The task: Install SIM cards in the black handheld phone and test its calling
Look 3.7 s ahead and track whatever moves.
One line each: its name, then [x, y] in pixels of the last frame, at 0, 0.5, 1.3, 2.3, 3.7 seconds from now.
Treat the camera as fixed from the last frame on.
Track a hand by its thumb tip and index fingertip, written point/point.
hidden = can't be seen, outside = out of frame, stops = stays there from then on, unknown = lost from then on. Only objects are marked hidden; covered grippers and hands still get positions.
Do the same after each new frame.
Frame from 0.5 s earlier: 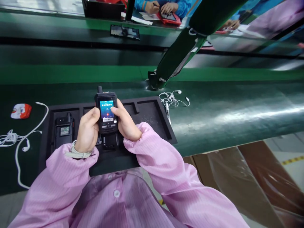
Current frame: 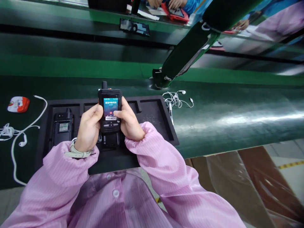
left hand: [107, 103]/[105, 116] [109, 104]/[114, 108] [107, 104]/[114, 109] [106, 103]/[107, 115] [106, 104]/[113, 108]
right hand: [112, 112]/[108, 96] [114, 108]/[110, 99] [115, 109]/[110, 97] [116, 105]/[108, 96] [111, 111]/[113, 97]

